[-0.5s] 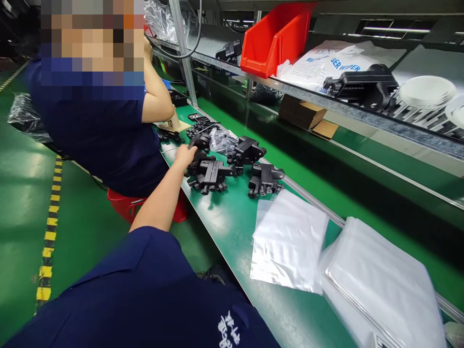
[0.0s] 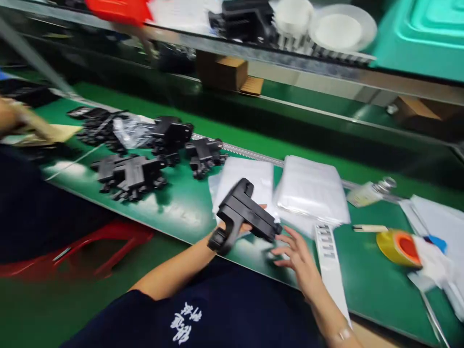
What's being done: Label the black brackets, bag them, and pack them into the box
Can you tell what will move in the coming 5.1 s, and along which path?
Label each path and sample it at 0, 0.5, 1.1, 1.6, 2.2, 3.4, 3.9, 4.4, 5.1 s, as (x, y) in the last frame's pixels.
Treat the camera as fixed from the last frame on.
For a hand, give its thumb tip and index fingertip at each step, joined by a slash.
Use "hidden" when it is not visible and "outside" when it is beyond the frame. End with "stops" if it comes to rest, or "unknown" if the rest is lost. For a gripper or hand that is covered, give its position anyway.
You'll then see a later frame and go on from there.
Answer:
black bracket: (243, 213) (305, 252) (302, 250) (283, 247) (272, 233) (268, 216) (266, 218) (274, 217) (300, 243)
left hand: (240, 217)/(250, 200) (294, 240)/(289, 228) (283, 252)/(292, 231) (275, 242)/(274, 224) (263, 227)/(260, 213) (251, 197)/(254, 201) (249, 197)/(252, 199) (257, 198)/(262, 200) (280, 257)/(291, 218)
right hand: (295, 253)/(289, 235) (336, 259)/(323, 255) (330, 266)/(335, 253) (317, 272)/(315, 260) (313, 246)/(302, 239) (300, 237)/(287, 237) (297, 229)/(289, 228) (296, 237)/(296, 220) (318, 254)/(313, 234)

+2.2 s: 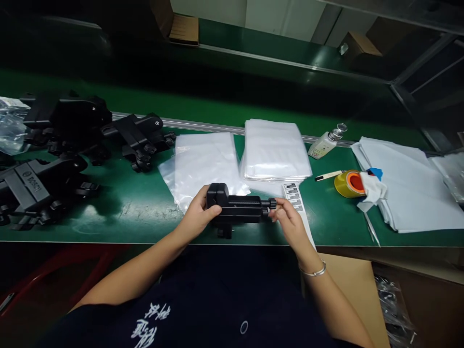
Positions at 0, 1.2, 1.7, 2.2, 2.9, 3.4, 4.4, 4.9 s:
black bracket: (236, 208) (227, 192) (227, 195) (236, 190) (266, 207) (254, 208) (227, 198) (227, 199)
strip of barcode labels: (298, 207) (298, 207) (298, 207) (298, 207) (298, 207) (298, 207) (296, 220) (295, 224)
left hand: (223, 206)/(221, 190) (201, 177)/(212, 180) (199, 178)/(208, 178) (209, 176)/(220, 176) (245, 229)/(251, 187) (227, 195)/(242, 202) (223, 191)/(214, 172) (292, 214)/(294, 204)
right hand: (277, 207)/(269, 203) (264, 202)/(255, 205) (259, 196)/(253, 197) (259, 205)/(258, 187) (282, 212)/(278, 195) (273, 208)/(274, 202) (304, 207)/(303, 216) (301, 213)/(298, 214)

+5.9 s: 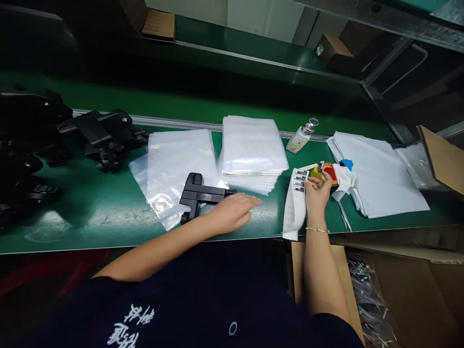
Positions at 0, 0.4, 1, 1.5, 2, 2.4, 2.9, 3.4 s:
black bracket: (203, 195) (207, 199) (211, 205) (210, 205) (214, 205) (217, 204) (212, 204) (236, 198)
small barcode label: (309, 179) (255, 188) (217, 207) (217, 207) (216, 208) (216, 208) (215, 209) hidden
left hand: (247, 211)/(261, 201) (190, 192)/(198, 178) (199, 203)/(210, 188) (199, 203)/(210, 188) (203, 216)/(211, 212) (216, 219)/(223, 212) (180, 194)/(187, 187) (190, 207)/(194, 195)
right hand: (303, 182)/(317, 173) (263, 186)/(261, 191) (219, 199)/(222, 206) (218, 199)/(222, 206) (225, 202)/(223, 194) (228, 207)/(224, 191) (232, 212)/(217, 209) (251, 205)/(244, 194)

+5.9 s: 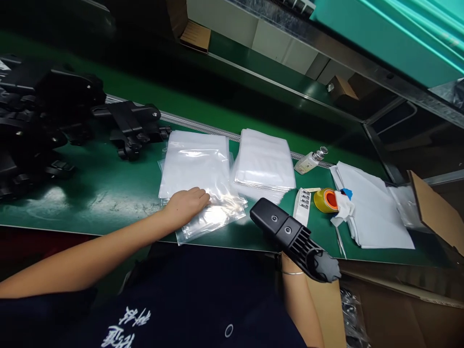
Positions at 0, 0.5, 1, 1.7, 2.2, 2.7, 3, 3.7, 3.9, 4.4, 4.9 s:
black bracket: hidden (256, 239) (229, 206) (211, 237) (221, 222) (231, 238) (231, 223) (235, 193) (234, 192) (225, 211) (215, 221)
small barcode label: hidden hidden (235, 209) (218, 230) (226, 221) (240, 229) (237, 221) hidden hidden hidden (215, 220)
clear plastic bag: (208, 193) (201, 193) (191, 194) (193, 195) (178, 209) (205, 208) (193, 200) (201, 191) (208, 197) (229, 220) (221, 214)
left hand: (209, 201)/(202, 206) (209, 200)/(207, 204) (203, 209)/(211, 203) (200, 216)/(197, 222) (191, 202)/(195, 202) (210, 215)/(210, 218) (214, 218)/(218, 221) (253, 211)/(253, 215) (259, 223)/(260, 226) (257, 261)/(276, 258) (221, 209)/(223, 177)

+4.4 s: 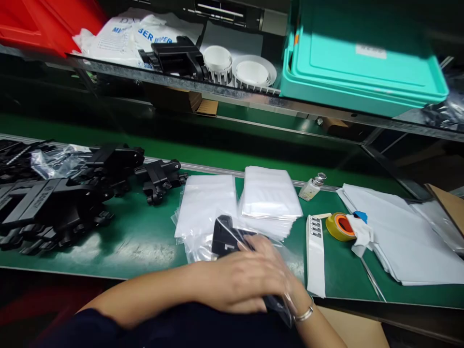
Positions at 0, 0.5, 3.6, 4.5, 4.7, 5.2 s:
black bracket: (232, 242) (225, 254) hidden hidden hidden hidden
black bracket: (47, 203) (47, 203) (161, 219) (236, 248) (232, 241) (235, 239)
left hand: (264, 293)/(284, 289) (229, 241)/(230, 210) (155, 215)/(156, 200) (228, 248)/(237, 241) (227, 227)/(232, 224) (226, 243)/(223, 222)
right hand: (246, 264)/(229, 250) (285, 229)/(283, 207) unknown

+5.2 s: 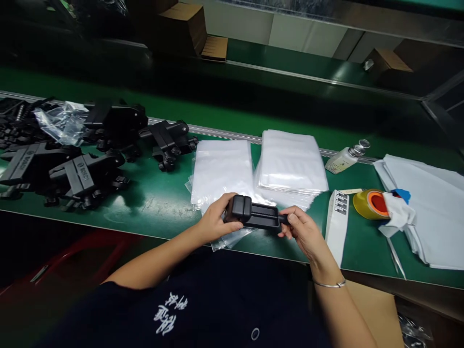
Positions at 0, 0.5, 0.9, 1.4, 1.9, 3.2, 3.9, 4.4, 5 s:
black bracket: (252, 215) (257, 218) (254, 215) (243, 224) (247, 213) (245, 205) (261, 213) (271, 220) (261, 219)
left hand: (243, 221)/(239, 196) (240, 226)/(247, 207) (233, 224)/(242, 209) (232, 235)/(233, 206) (230, 206)/(232, 191) (223, 192)/(229, 184) (250, 224)/(255, 182) (260, 222)/(269, 194) (236, 200)/(249, 209)
right hand: (288, 215)/(279, 216) (287, 223)/(287, 211) (284, 224)/(282, 214) (276, 216)/(268, 216) (275, 218)/(274, 214) (275, 209)/(267, 216) (282, 209)/(269, 205) (292, 223)/(280, 210) (288, 222)/(284, 220)

